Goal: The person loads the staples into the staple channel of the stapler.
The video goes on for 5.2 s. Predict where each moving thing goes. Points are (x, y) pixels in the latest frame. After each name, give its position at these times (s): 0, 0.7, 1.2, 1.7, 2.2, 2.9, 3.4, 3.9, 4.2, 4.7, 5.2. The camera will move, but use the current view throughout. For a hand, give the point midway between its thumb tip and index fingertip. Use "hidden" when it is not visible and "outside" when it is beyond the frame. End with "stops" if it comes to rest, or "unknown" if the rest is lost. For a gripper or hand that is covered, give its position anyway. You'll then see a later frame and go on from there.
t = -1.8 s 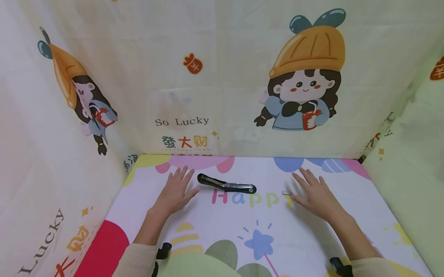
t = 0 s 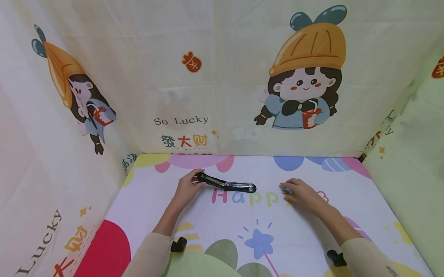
small strip of silver staples: (287, 192) (286, 191) (286, 191) (282, 189) (272, 185) (253, 183) (241, 183) (234, 183) (230, 183) stops
right hand: (285, 193) (286, 195) (285, 195) (283, 192) (273, 188) (253, 185) (241, 186) (235, 186) stops

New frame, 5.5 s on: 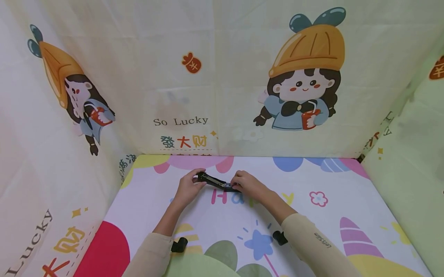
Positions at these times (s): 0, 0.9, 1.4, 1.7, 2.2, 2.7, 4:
small strip of silver staples: (229, 185) (229, 185) (233, 186) (238, 186) (241, 186) hidden hidden
right hand: (232, 189) (232, 189) (237, 191) (241, 191) (245, 191) (247, 187) (252, 192)

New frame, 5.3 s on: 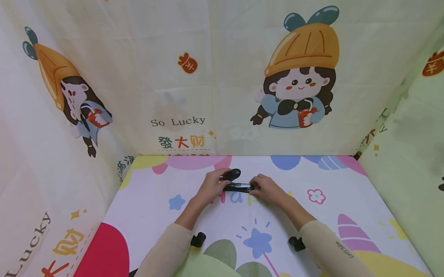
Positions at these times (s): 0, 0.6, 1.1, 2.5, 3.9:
black stapler: (234, 182) (241, 184) (244, 185) (245, 186) (239, 185)
left hand: (231, 178) (241, 182) (242, 184) (242, 185) (230, 179)
right hand: (250, 190) (251, 191) (251, 190) (250, 190) (258, 182)

